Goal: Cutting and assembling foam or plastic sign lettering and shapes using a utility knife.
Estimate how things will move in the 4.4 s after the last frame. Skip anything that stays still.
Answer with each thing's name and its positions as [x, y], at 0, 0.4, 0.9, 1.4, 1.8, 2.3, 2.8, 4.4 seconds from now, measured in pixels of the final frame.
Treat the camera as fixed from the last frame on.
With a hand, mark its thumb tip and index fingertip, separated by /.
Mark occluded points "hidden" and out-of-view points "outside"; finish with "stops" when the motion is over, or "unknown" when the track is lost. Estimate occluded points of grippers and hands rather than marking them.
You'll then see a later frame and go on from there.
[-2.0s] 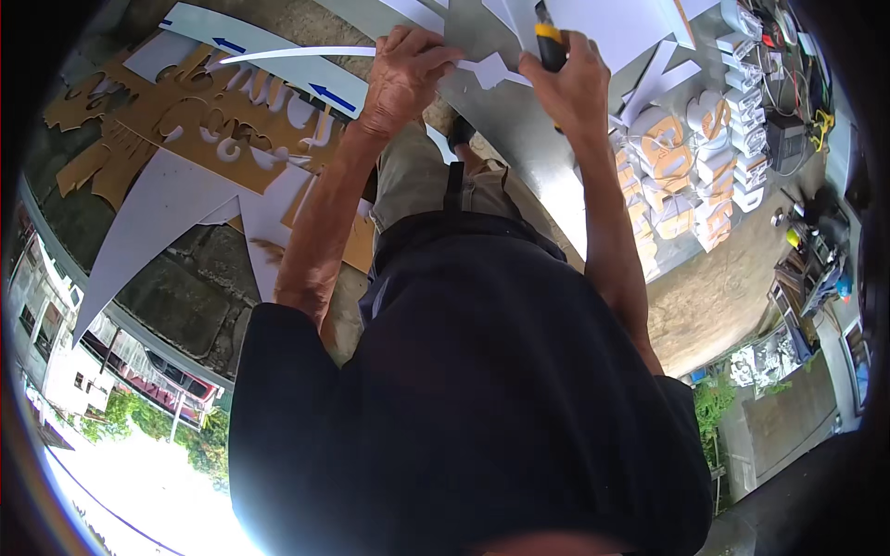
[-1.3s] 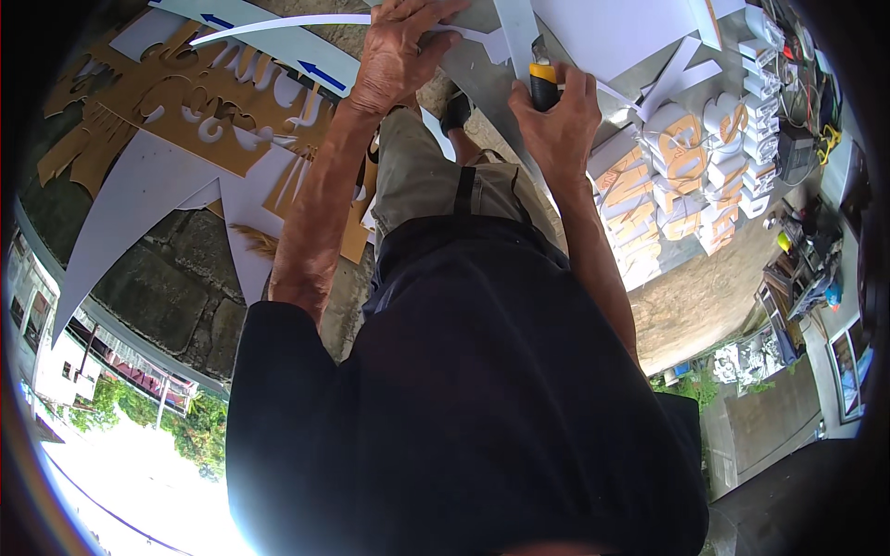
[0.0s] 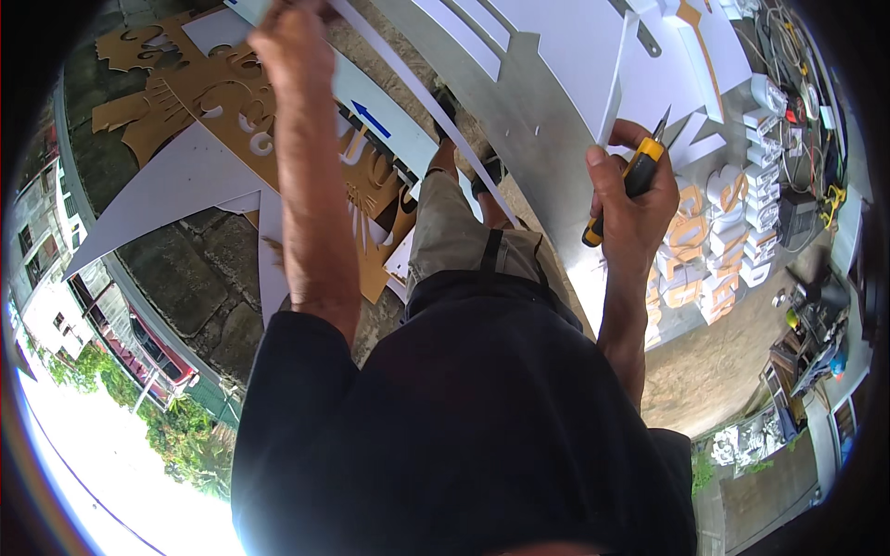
yellow and black utility knife: [637, 170] [587, 140] [540, 125] [538, 121] [529, 124] [511, 119] [457, 106] [501, 70]
long white foam strip with diamond center: [348, 14] [426, 39] [437, 59] [444, 64] [446, 65] [450, 78] [421, 53] [448, 78]
small white rectangular straightedge piece: [616, 78] [545, 69] [498, 74] [499, 73] [499, 75] [490, 72] [441, 63] [435, 70]
left hand: outside [452, 68]/[448, 68] [462, 89]/[453, 89] [468, 93]/[461, 95] [445, 84]/[434, 54] [446, 99]/[454, 68] [425, 77]/[420, 32] [424, 87]/[437, 55]
right hand: [588, 147]/[610, 135] [541, 130]/[565, 119] [502, 122]/[529, 111] [500, 121]/[530, 115] [494, 123]/[522, 121] [480, 117]/[513, 106] [436, 112]/[470, 93] [479, 64]/[510, 59]

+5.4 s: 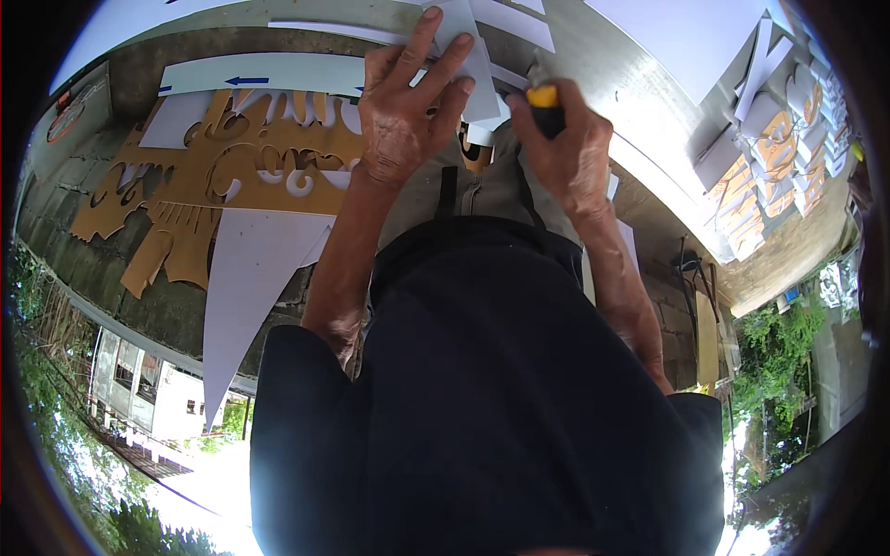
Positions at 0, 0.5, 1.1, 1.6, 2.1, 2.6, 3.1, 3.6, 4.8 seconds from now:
yellow and black utility knife: [545, 106] [535, 128] [525, 132] [526, 135] [527, 114] [516, 93] [510, 88] [508, 85] [498, 102]
small white rectangular straightedge piece: [469, 58] [472, 61] [473, 61] [473, 60] [472, 61] [474, 61] [468, 51] [465, 54] [456, 44]
right hand: [512, 96]/[543, 83] [502, 119]/[529, 105] [501, 132]/[523, 115] [514, 158]/[531, 134] [514, 136]/[532, 116] [502, 124]/[525, 107] [501, 121]/[522, 108] [505, 119]/[525, 118] [505, 150]/[519, 141]

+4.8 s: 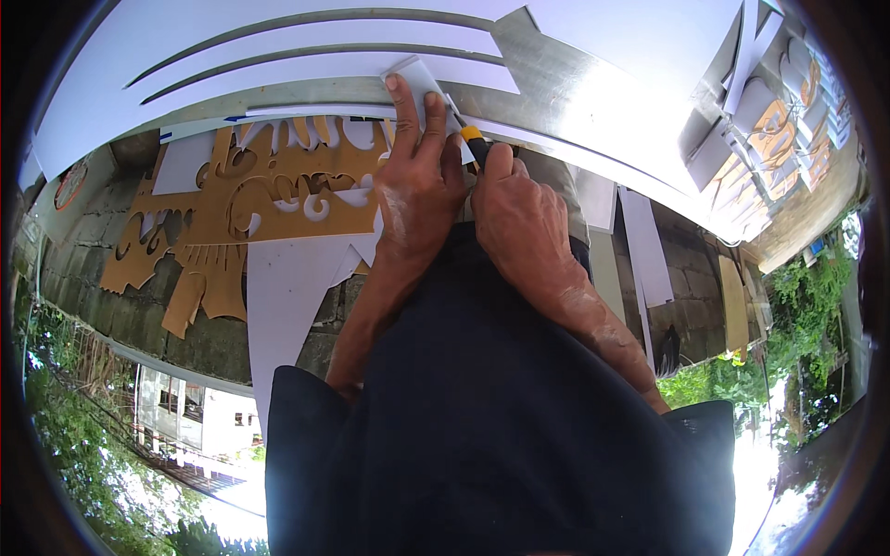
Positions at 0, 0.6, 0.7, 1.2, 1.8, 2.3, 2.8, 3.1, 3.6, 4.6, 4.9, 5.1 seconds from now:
yellow and black utility knife: [476, 142] [471, 149] [470, 149] [472, 150] [473, 151] [486, 135] [480, 130] [479, 130] [485, 144] [522, 108] stops
small white rectangular straightedge piece: [424, 95] [422, 99] [422, 98] [423, 98] [424, 97] [431, 101] [429, 97] [430, 97] [431, 98] [438, 112] stops
left hand: [451, 139]/[438, 95] [447, 139]/[432, 98] [447, 139]/[432, 98] [448, 136]/[431, 98] [449, 135]/[432, 97] [456, 137]/[437, 98] [455, 138]/[438, 96] [456, 136]/[439, 94] [455, 134]/[439, 94] [462, 127]/[416, 73] stops
right hand: [490, 187]/[501, 178] [485, 191]/[500, 179] [486, 192]/[500, 177] [488, 193]/[501, 181] [488, 190]/[501, 185] [485, 169]/[507, 168] [479, 163]/[501, 162] [480, 169]/[499, 165] [493, 185]/[509, 179] [528, 127]/[556, 124] stops

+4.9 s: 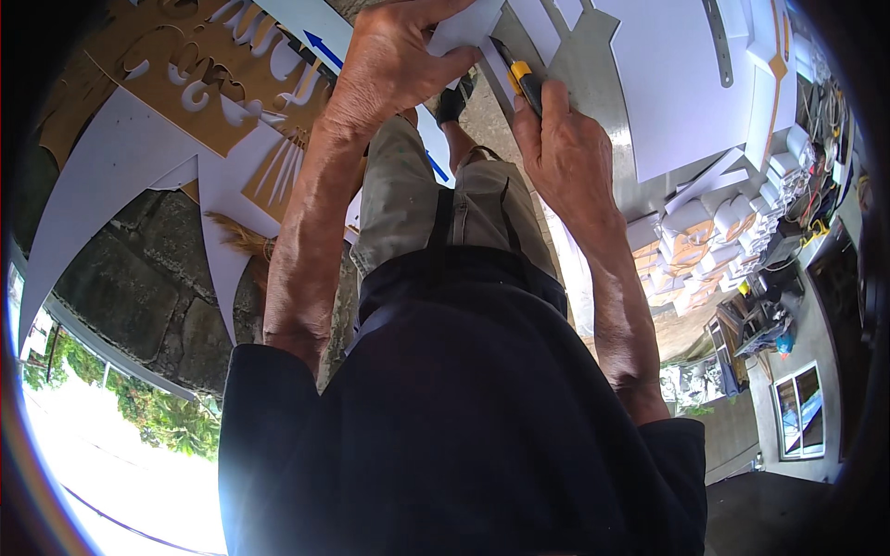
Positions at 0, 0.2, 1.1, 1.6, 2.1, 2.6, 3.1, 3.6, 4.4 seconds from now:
yellow and black utility knife: [527, 83] [527, 81] [525, 82] [519, 81] [510, 77] [517, 79] stops

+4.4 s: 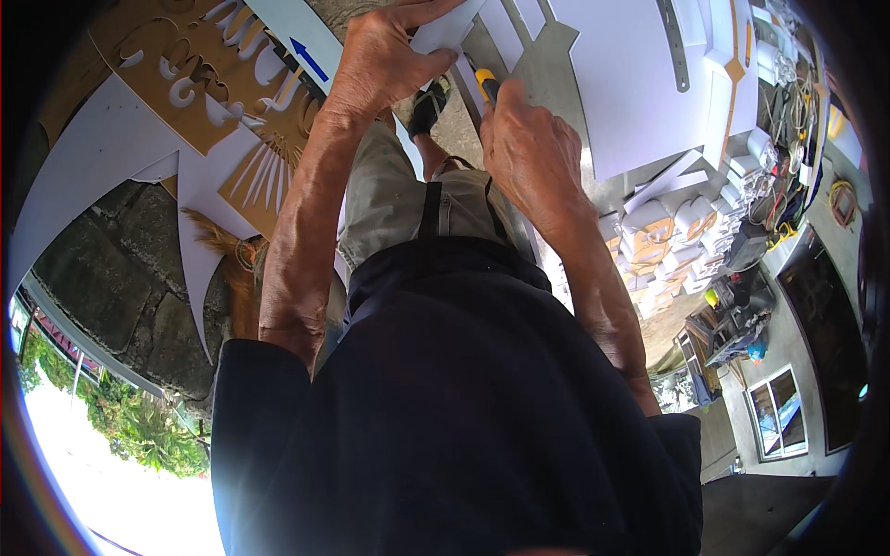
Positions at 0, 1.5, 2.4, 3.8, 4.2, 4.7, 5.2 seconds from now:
yellow and black utility knife: [489, 86] [517, 30] [552, 102] [500, 102] [534, 106] [503, 95] [458, 90]
small white rectangular straightedge piece: [448, 28] [408, 30] [377, 47] [368, 80] [392, 5] outside outside
left hand: [453, 52]/outside [444, 27]/outside [397, 48]/[334, 16] [353, 65]/[361, 59] outside outside outside
right hand: [485, 122]/[510, 120] [478, 31]/[498, 18] [515, 94]/[533, 101] [481, 114]/[506, 110] [510, 107]/[527, 114] [474, 101]/[508, 95] [459, 104]/[483, 101]

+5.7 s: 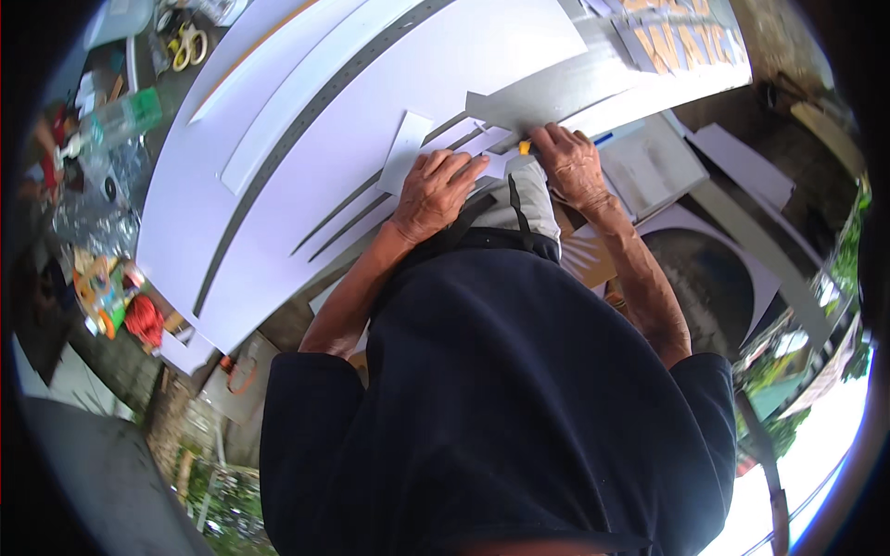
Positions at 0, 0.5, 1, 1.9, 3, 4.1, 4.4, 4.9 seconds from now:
yellow and black utility knife: [528, 147] [493, 211] [477, 217] [511, 209] [543, 195] [605, 125] [615, 127] [608, 137]
long white foam strip with diamond center: [494, 165] [493, 168] [484, 171] [475, 181] [503, 116] [575, 73] [586, 77] [580, 90]
left hand: [471, 184]/[486, 162] [477, 188]/[500, 168] [472, 179]/[493, 166] [470, 179]/[488, 160] [488, 120]/[479, 84] [569, 76]/[571, 54] [577, 76]/[581, 57] [570, 94]/[577, 72]
right hand: [540, 153]/[540, 140] [495, 195]/[486, 203] [477, 206]/[471, 216] [513, 195]/[511, 190] [507, 197]/[524, 182] [584, 132]/[590, 124] [594, 130]/[598, 123] [592, 142]/[597, 138]

